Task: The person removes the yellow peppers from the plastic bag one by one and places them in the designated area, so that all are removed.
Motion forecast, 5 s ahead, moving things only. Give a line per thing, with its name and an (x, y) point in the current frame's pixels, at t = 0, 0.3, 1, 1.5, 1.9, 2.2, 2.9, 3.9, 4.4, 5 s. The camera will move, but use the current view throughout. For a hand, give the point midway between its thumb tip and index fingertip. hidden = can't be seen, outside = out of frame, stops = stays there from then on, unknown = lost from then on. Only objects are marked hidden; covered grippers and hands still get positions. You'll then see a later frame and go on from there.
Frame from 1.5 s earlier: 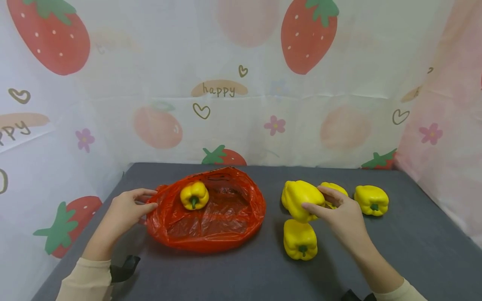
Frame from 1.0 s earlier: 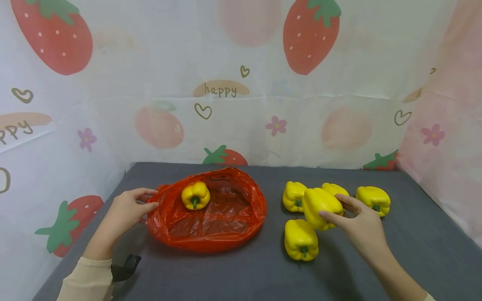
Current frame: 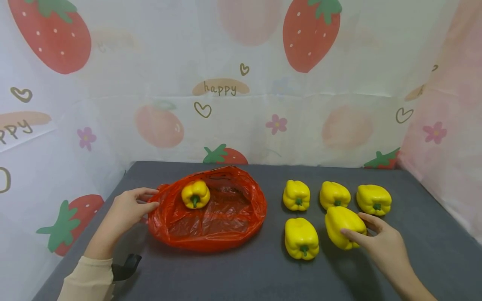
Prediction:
yellow bell pepper: (345, 227) (349, 231) (351, 235) stops
right hand: (340, 213) (344, 217) (346, 220) (345, 221) (346, 222) (346, 222) (337, 206) (240, 182) (219, 180) (208, 183)

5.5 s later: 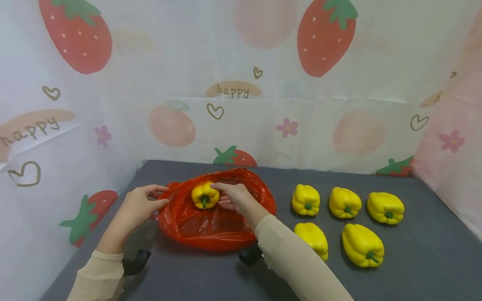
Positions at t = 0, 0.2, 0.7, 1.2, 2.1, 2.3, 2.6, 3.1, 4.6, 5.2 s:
yellow bell pepper: (205, 195) (205, 195) (205, 195) (205, 195) (208, 196) (209, 196) (212, 197) (236, 197) (316, 199) (348, 203)
right hand: (218, 184) (218, 185) (216, 184) (214, 185) (216, 186) (217, 187) (221, 188) (242, 188) (318, 192) (352, 197)

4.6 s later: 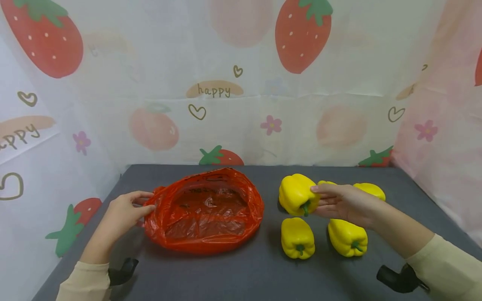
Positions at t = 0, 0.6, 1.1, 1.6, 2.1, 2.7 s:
yellow bell pepper: (299, 195) (331, 196) (353, 196) (370, 201) (388, 212) (395, 227)
right hand: (302, 188) (334, 190) (356, 190) (373, 196) (387, 203) (390, 220)

